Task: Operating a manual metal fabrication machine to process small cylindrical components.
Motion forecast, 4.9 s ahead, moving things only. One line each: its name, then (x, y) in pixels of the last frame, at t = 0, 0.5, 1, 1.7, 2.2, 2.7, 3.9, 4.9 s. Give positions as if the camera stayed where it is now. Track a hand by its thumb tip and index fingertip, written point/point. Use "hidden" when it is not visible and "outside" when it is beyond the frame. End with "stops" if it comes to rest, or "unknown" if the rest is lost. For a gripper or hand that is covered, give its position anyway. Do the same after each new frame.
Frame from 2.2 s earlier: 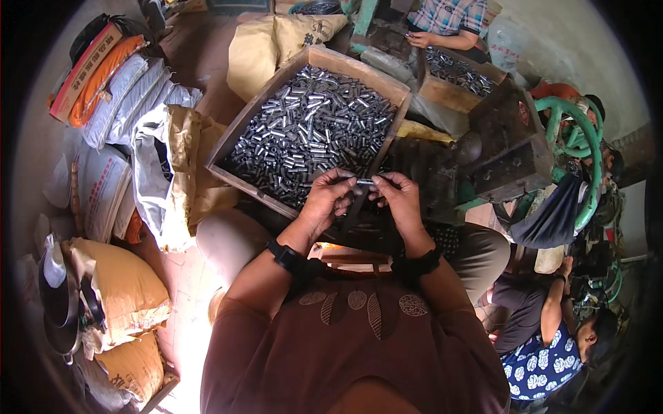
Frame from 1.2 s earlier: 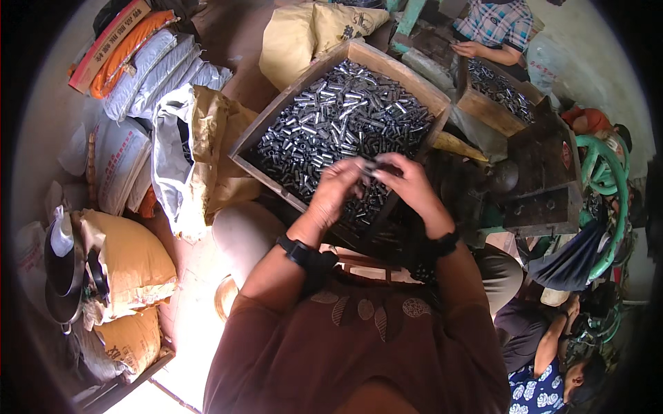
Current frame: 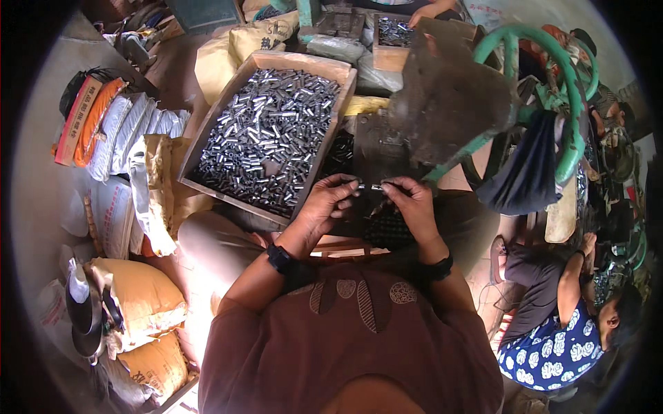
dark cloth weight bag: (523, 171) (523, 171) (523, 171) (523, 171) (523, 171) (537, 167) (560, 131) (551, 145)
small metal cylinder: (376, 187) (402, 194) (404, 193) (391, 202) (405, 192) (377, 141) (377, 144) (369, 139)
left hand: (353, 183)/(354, 180) (391, 194)/(391, 188) (383, 190)/(384, 188) (386, 200)/(383, 197) (394, 190)/(392, 189) (369, 139)/(369, 141) (371, 139)/(368, 136) (376, 138)/(373, 137)
right hand: (386, 187)/(385, 184) (413, 196)/(411, 193) (417, 191)/(414, 190) (398, 195)/(394, 195) (414, 194)/(413, 192) (521, 180)/(533, 176) (558, 141)/(565, 139) (536, 165)/(547, 167)

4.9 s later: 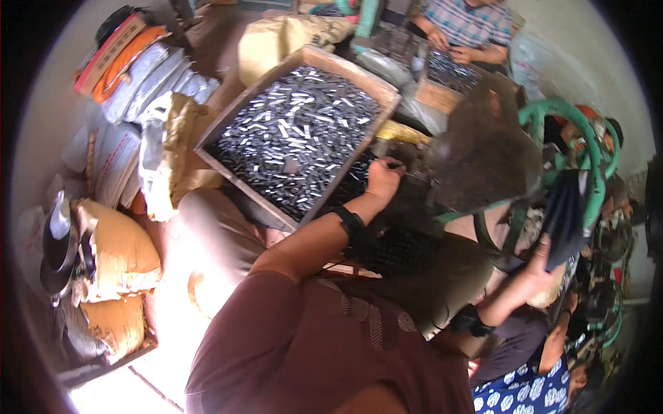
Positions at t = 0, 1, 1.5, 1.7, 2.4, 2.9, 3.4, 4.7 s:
dark cloth weight bag: (561, 223) (535, 241) stops
left hand: (405, 168)/(402, 167) (309, 164)/(310, 160) (320, 164)/(323, 163) (323, 170)/(325, 168) (328, 186)/(331, 177) (327, 171)/(328, 168) (328, 175)/(327, 172) (323, 169)/(324, 164)
right hand: (543, 237)/(552, 240) (329, 164)/(331, 154) (345, 162)/(345, 167) (344, 162)/(344, 170) (343, 166)/(342, 169) (351, 162)/(353, 171) (347, 165)/(349, 173) (340, 155)/(342, 154)

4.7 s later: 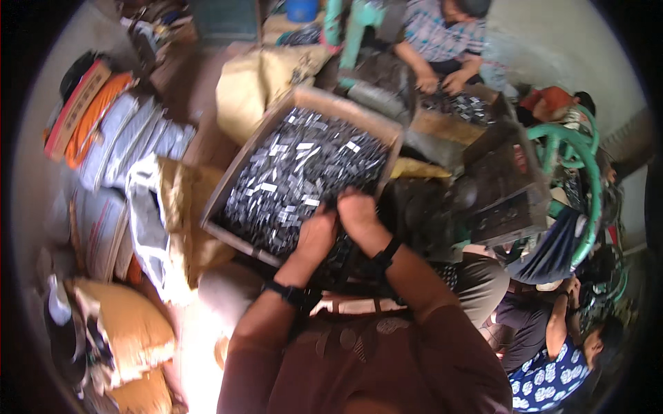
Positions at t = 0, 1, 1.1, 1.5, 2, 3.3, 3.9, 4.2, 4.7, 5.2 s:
dark cloth weight bag: (547, 252) (547, 252) (547, 252) (547, 252) (547, 252) (558, 236) (557, 234) (576, 214) (552, 243) (548, 253)
small metal cylinder: hidden (393, 240) (403, 250) (443, 262) (437, 262) (413, 208) (413, 206) (398, 208) hidden hidden
left hand: (335, 220)/(334, 215) (391, 243)/(388, 241) (401, 248)/(397, 246) (428, 262)/(427, 255) (429, 265)/(430, 259) (405, 209)/(405, 205) (410, 207)/(406, 203) (396, 210)/(391, 196) (420, 206)/(417, 202) (318, 231)/(324, 221)
right hand: (347, 201)/(347, 200) (402, 239)/(399, 228) (411, 249)/(409, 234) (450, 263)/(445, 252) (448, 261)/(442, 257) (549, 246)/(564, 242) (549, 243)/(563, 240) (576, 227)/(580, 220) (539, 259)/(554, 260) (421, 237)/(420, 224)

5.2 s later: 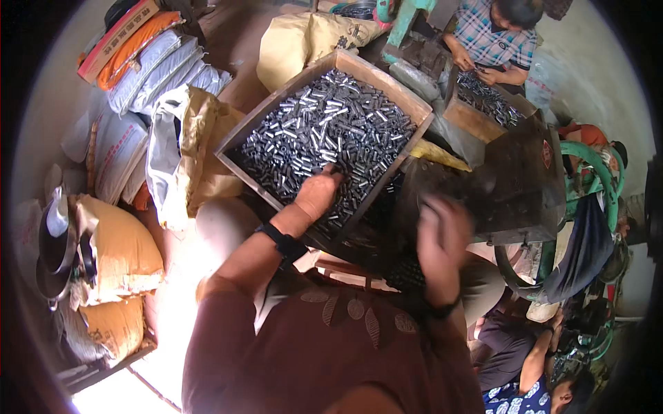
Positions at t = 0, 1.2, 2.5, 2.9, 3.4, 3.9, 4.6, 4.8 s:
small metal cylinder: hidden hidden hidden (358, 175) (366, 185) (393, 216) (448, 249) (445, 250)
left hand: (329, 190)/(337, 181) (358, 189)/(360, 185) (323, 176)/(326, 170) (322, 181)/(325, 173) (316, 182)/(316, 178) (313, 180)/(315, 168) (438, 248)/(441, 244) (437, 249)/(441, 243)
right hand: (429, 215)/(431, 200) (385, 187)/(383, 183) (338, 167)/(338, 158) (362, 172)/(362, 170) (371, 187)/(372, 185) (399, 217)/(400, 212) (458, 252)/(454, 247) (455, 254)/(452, 249)

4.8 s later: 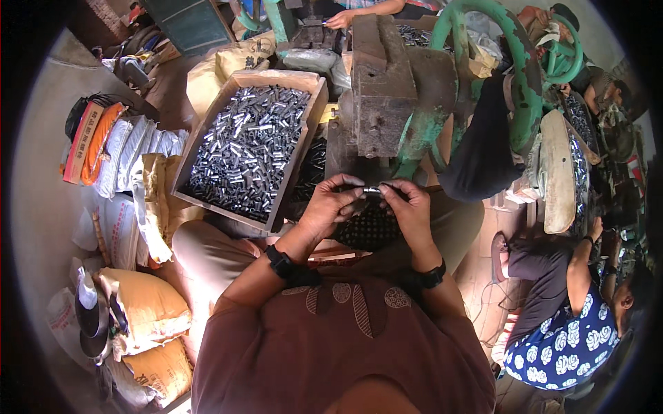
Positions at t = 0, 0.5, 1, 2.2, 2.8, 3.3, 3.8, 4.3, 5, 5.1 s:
green press flywheel: (493, 75) (493, 75) (493, 75) (481, 70) (481, 68) (491, 72) (486, 62) stops
dark cloth weight bag: (483, 150) (483, 150) (483, 150) (521, 103) (521, 98) (517, 139) (503, 107) (479, 153) stops
small metal cylinder: (371, 189) (365, 192) (370, 191) (353, 146) (343, 150) (355, 144) hidden hidden hidden hidden
left hand: (359, 192)/(361, 185) (357, 190)/(357, 188) (361, 194)/(360, 191) (348, 146)/(348, 145) (331, 149)/(326, 134) (357, 140)/(358, 140) (284, 170)/(284, 161) (264, 179)/(263, 171) (265, 169)/(265, 168) (264, 170)/(265, 169)
right hand: (384, 189)/(383, 186) (376, 191)/(375, 189) (377, 189)/(377, 188) (514, 122)/(536, 115) (515, 119)/(535, 116) (505, 152)/(531, 155) (477, 171)/(509, 165) (278, 171)/(280, 164) (278, 172)/(279, 167) (286, 165)/(287, 164)

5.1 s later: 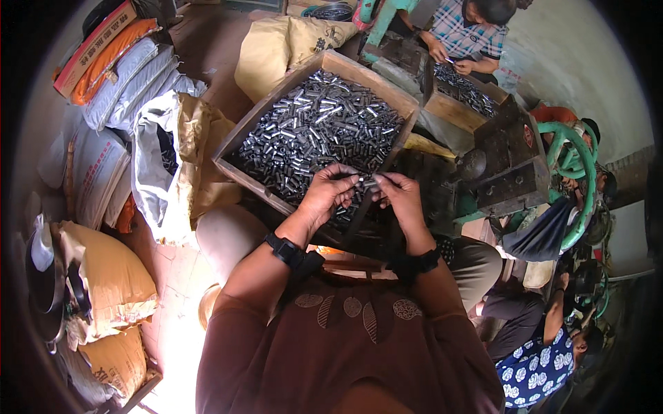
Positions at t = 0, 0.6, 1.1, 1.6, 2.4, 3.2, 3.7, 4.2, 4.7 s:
dark cloth weight bag: (539, 234) (539, 234) (539, 234) (539, 234) (539, 234) (539, 234) (539, 234) (539, 234) (570, 206)
small metal cylinder: hidden hidden hidden hidden (409, 201) (446, 230) (442, 238) (411, 180) (422, 180)
left hand: (357, 177)/(355, 176) (361, 185)/(361, 180) (379, 206)/(384, 200) (318, 173)/(319, 167) (398, 197)/(405, 191) (440, 230)/(440, 224) (438, 240)/(439, 231) (405, 182)/(404, 179) (417, 180)/(416, 177)
right hand: (377, 180)/(372, 177) (382, 180)/(377, 179) (387, 202)/(379, 177) (329, 158)/(326, 154) (418, 200)/(414, 196) (454, 231)/(449, 227) (449, 234)/(443, 233) (543, 242)/(560, 248) (568, 213)/(566, 214)

